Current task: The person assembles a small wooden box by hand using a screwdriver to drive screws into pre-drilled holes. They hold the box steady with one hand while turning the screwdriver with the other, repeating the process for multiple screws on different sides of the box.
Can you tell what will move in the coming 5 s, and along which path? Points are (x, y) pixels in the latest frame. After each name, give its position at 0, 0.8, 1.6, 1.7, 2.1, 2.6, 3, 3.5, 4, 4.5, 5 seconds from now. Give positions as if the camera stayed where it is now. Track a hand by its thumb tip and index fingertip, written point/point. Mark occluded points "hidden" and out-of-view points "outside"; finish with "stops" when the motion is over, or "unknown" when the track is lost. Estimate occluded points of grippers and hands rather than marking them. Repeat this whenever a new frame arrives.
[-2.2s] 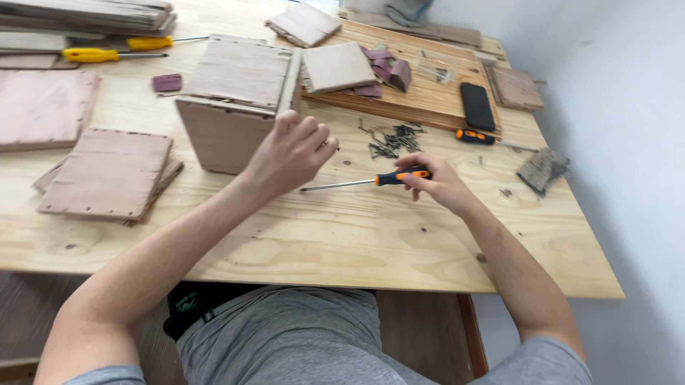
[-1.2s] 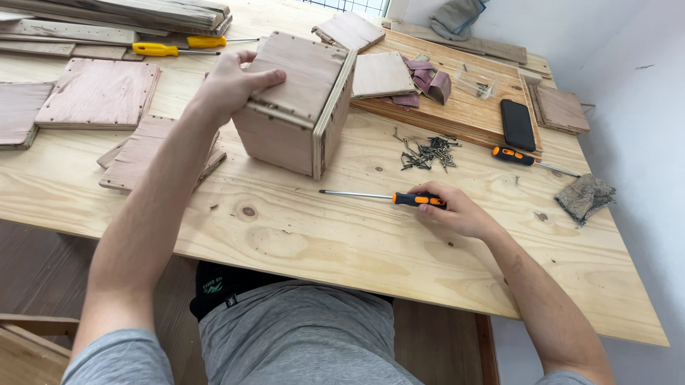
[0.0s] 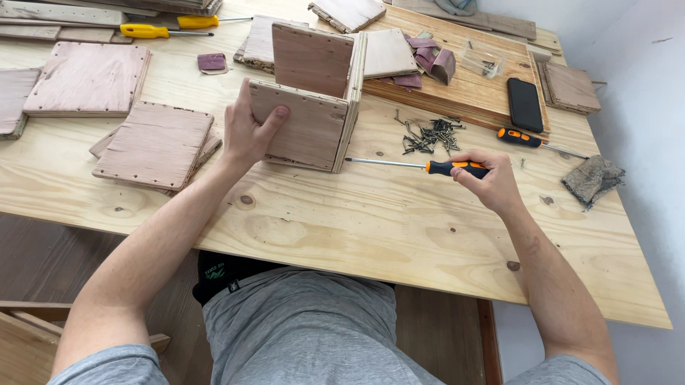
partly assembled plywood box: (307, 102) (311, 96) (290, 94) stops
black and orange screwdriver: (436, 167) (432, 171) (421, 172) (422, 167) (422, 164) (420, 170) (420, 171) (423, 163) (419, 173) (421, 170) (423, 164)
left hand: (288, 109)/(266, 95) (351, 137)/(348, 95) (341, 117)/(318, 107) stops
right hand: (454, 172)/(450, 162) (451, 174)/(442, 170) (440, 183)/(445, 158) (443, 175)/(445, 157) (447, 169)/(445, 156) (455, 162)/(444, 158) (453, 162)/(449, 155) (454, 165)/(460, 145) (447, 167)/(438, 173) (450, 167)/(441, 168) (452, 164)/(452, 146)

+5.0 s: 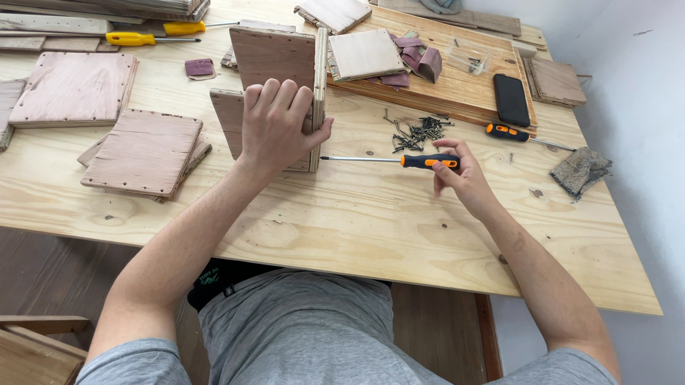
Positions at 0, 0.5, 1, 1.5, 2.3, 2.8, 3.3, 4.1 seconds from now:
left hand: (325, 113)/(301, 106) (325, 114)/(301, 106) (326, 113)/(302, 106) (326, 113)/(302, 106) (327, 113)/(303, 106) (327, 114)/(303, 106) (325, 113)/(303, 106) (327, 116)/(309, 88)

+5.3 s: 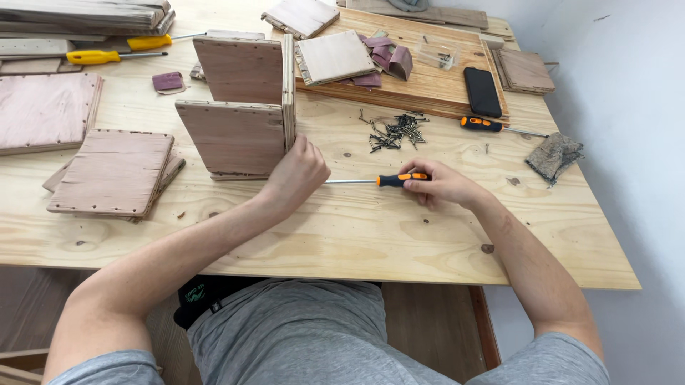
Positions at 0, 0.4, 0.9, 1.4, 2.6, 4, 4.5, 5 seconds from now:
black and orange screwdriver: (386, 181) (383, 182) (395, 152) (390, 155) (388, 157) (390, 154) (388, 156) (386, 164)
left hand: (306, 158)/(303, 163) (359, 155)/(357, 149) (322, 117)/(327, 110) (292, 130)/(268, 111) (294, 131)/(272, 107) stops
right hand: (407, 185)/(402, 177) (401, 189)/(396, 181) (414, 158)/(411, 143) (410, 160)/(407, 146) (409, 160)/(405, 146) (416, 156)/(414, 145) (422, 150)/(409, 150) (415, 156)/(406, 166)

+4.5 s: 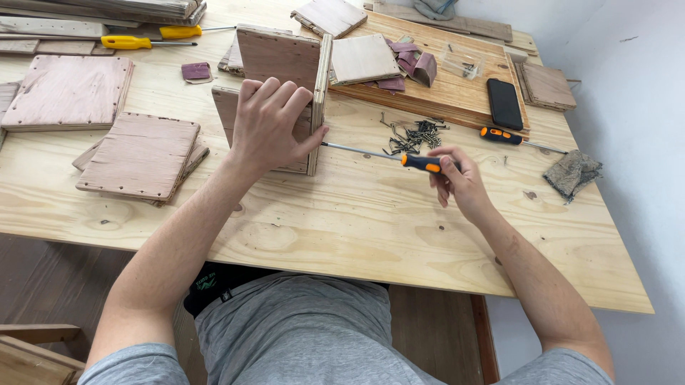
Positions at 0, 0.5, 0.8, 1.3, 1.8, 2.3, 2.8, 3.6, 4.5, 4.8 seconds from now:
right hand: (445, 157)/(432, 156) (437, 162)/(426, 171) (440, 162)/(439, 152) (450, 155)/(438, 153) (447, 154)/(436, 149) (443, 156)/(434, 150) (442, 162)/(446, 144) (450, 157)/(443, 145) (447, 157)/(455, 131) (451, 154)/(450, 133)

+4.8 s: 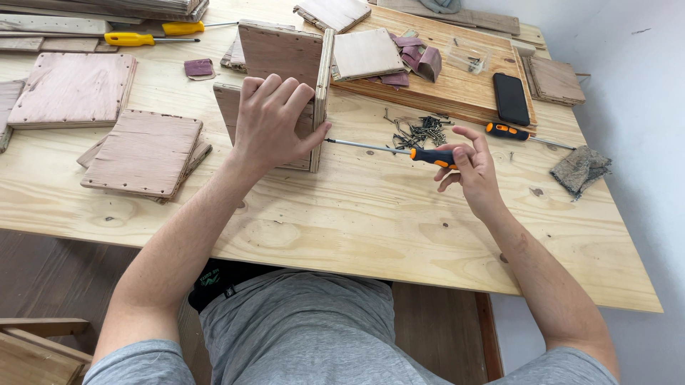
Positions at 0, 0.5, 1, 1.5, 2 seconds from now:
left hand: (327, 120)/(307, 100) (325, 121)/(307, 101) (326, 121)/(307, 101) (327, 125)/(317, 98) (336, 141)/(332, 142)
right hand: (456, 151)/(455, 130) (448, 165)/(459, 127) (459, 154)/(456, 132) (446, 164)/(458, 128) (444, 167)/(444, 146)

